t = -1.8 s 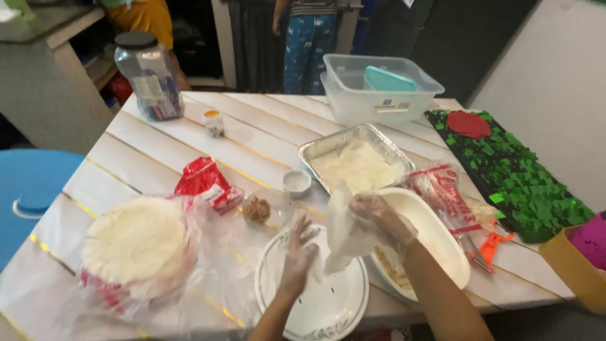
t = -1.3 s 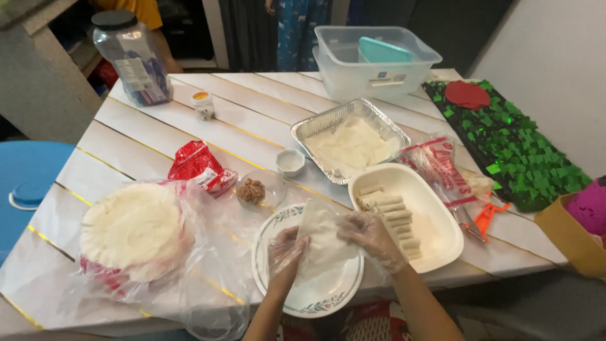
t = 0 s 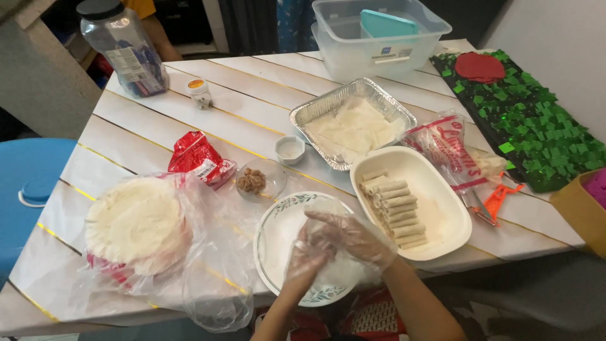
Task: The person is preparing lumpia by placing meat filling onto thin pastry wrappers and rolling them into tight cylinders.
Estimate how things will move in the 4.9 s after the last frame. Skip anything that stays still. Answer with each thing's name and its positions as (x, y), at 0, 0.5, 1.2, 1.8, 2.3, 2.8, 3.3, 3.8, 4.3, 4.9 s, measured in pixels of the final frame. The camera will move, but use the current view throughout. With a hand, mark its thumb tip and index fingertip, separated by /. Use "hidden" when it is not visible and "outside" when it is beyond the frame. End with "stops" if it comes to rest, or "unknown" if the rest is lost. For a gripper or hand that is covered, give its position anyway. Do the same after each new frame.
thin white lumpia wrapper: (336, 260) (313, 240) (318, 245) (311, 248) (318, 245) (318, 254) (314, 253) (320, 261) (320, 257) (315, 274)
left hand: (317, 234)/(320, 219) (292, 248)/(302, 237) (310, 254)/(312, 248) (303, 249)/(299, 246) (316, 247)/(312, 245) (302, 256)/(304, 239) (305, 250)/(306, 249) (316, 252)/(323, 254) (310, 253)/(310, 244) (300, 248)/(304, 252)
right hand: (323, 231)/(307, 211) (346, 229)/(333, 226) (335, 234)/(330, 229) (322, 251)/(325, 235) (331, 242)/(326, 237) (337, 242)/(332, 248) (328, 241)/(331, 231) (325, 244)/(327, 235) (325, 245)/(326, 223) (328, 248)/(326, 228)

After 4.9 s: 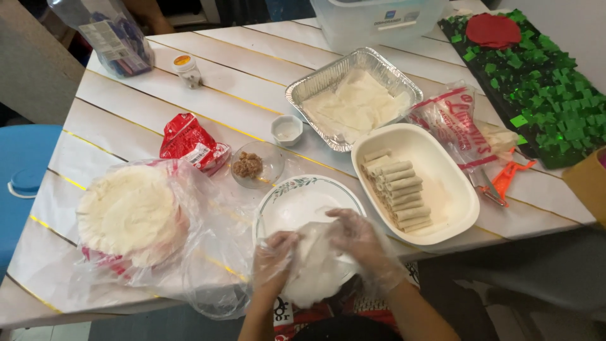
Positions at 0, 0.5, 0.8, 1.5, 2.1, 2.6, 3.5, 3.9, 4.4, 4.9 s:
thin white lumpia wrapper: (315, 263) (312, 271) (315, 262) (308, 255) (321, 243) (323, 247) (317, 244) (312, 248) (321, 284) (364, 301)
left hand: (299, 236)/(303, 239) (296, 251)/(301, 250) (293, 257)/(303, 247) (292, 246)/(289, 238) (298, 249)/(294, 220) (311, 256)/(292, 240) (285, 262)/(291, 262) (295, 253)/(298, 245) (301, 252)/(296, 228) (298, 250)/(295, 242)
right hand: (328, 237)/(326, 216) (300, 253)/(308, 212) (325, 240)/(323, 205) (327, 240)/(329, 239) (325, 213)/(325, 212) (339, 210)/(335, 210) (356, 223)/(341, 215) (316, 257)/(308, 234) (326, 224)/(320, 215) (374, 309)/(380, 307)

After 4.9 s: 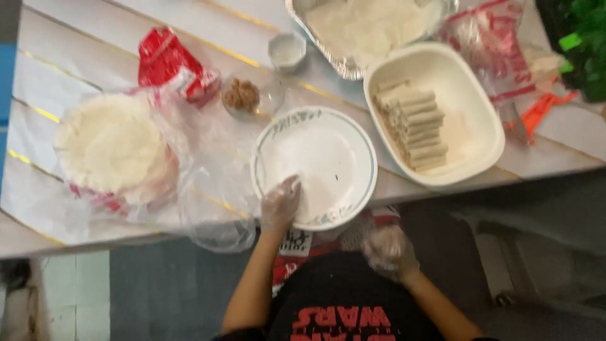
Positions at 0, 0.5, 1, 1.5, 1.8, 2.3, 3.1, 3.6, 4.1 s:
thin white lumpia wrapper: (365, 237) (352, 234) (354, 257) (319, 199) (315, 187) (309, 204) (313, 204) (311, 195) (290, 114)
left hand: (299, 187)/(295, 179) (298, 186)/(296, 179) (346, 237)/(348, 209) (302, 185)/(299, 181) (304, 181)/(300, 181) (299, 193)/(298, 186) (309, 179)/(309, 173) (286, 187)/(285, 185) (257, 123)/(254, 114)
right hand: (373, 244)/(380, 243) (360, 225)/(362, 222) (365, 265)/(365, 251) (336, 187)/(333, 177) (310, 191)/(302, 162) (317, 196)/(321, 183) (313, 198)/(297, 155) (338, 193)/(327, 175) (319, 113)/(315, 104)

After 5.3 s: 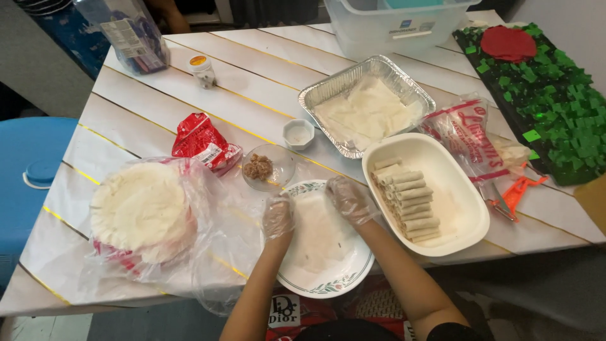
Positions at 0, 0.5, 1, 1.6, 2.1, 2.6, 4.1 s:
left hand: (294, 206)/(280, 199) (283, 204)/(276, 198) (285, 204)/(286, 210) (282, 198)/(282, 194) (291, 207)/(291, 210) (278, 202)/(278, 192) (278, 214)/(270, 204)
right hand: (326, 190)/(329, 190) (323, 181)/(329, 181) (306, 194)/(298, 188) (308, 185)/(299, 173) (305, 201)/(292, 186) (319, 183)/(314, 167) (262, 167)/(266, 161)

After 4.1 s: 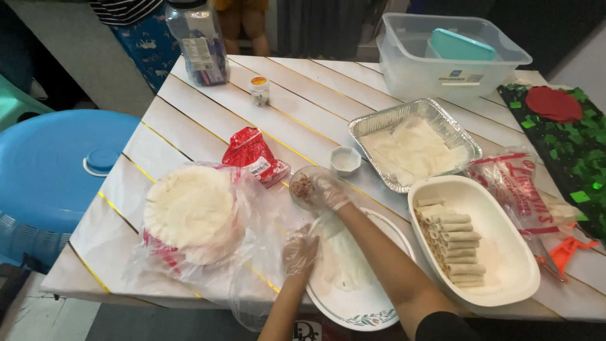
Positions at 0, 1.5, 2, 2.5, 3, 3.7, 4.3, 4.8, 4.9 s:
small portion of meat filling: hidden (318, 182) (318, 178) (372, 241) (355, 263) (354, 266) (358, 266) stops
left hand: (317, 237)/(309, 225) (316, 237)/(309, 226) (317, 236)/(309, 226) (312, 241)/(305, 225) (350, 274)/(347, 264) (350, 273)/(343, 262) (349, 268)/(340, 267) (360, 271)/(348, 262) (358, 268)/(353, 260)
right hand: (310, 187)/(313, 183) (312, 185)/(312, 180) (319, 179)/(315, 171) (363, 246)/(365, 238) (361, 273)/(354, 261) (358, 276)/(354, 263) (365, 275)/(359, 266) (378, 266)/(373, 259) (375, 263)/(371, 258)

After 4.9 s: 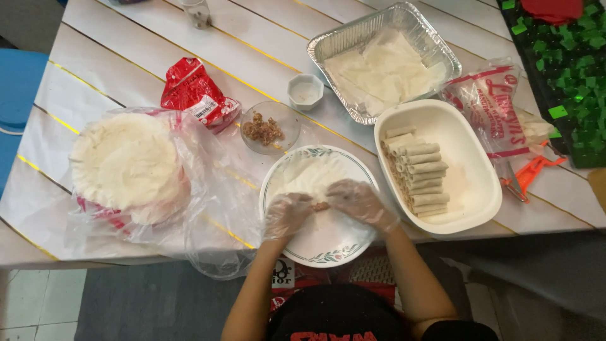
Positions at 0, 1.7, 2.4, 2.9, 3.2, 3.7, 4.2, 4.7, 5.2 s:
left hand: (318, 208)/(312, 200) (268, 189)/(263, 181) (270, 188)/(269, 182) stops
right hand: (332, 203)/(329, 198) (275, 110)/(284, 110) (260, 120)/(261, 122) (271, 118)/(272, 117) (264, 120)/(272, 117) (277, 122)/(278, 120) (270, 126)/(276, 125) (262, 126)/(272, 126) (265, 130)/(267, 126)

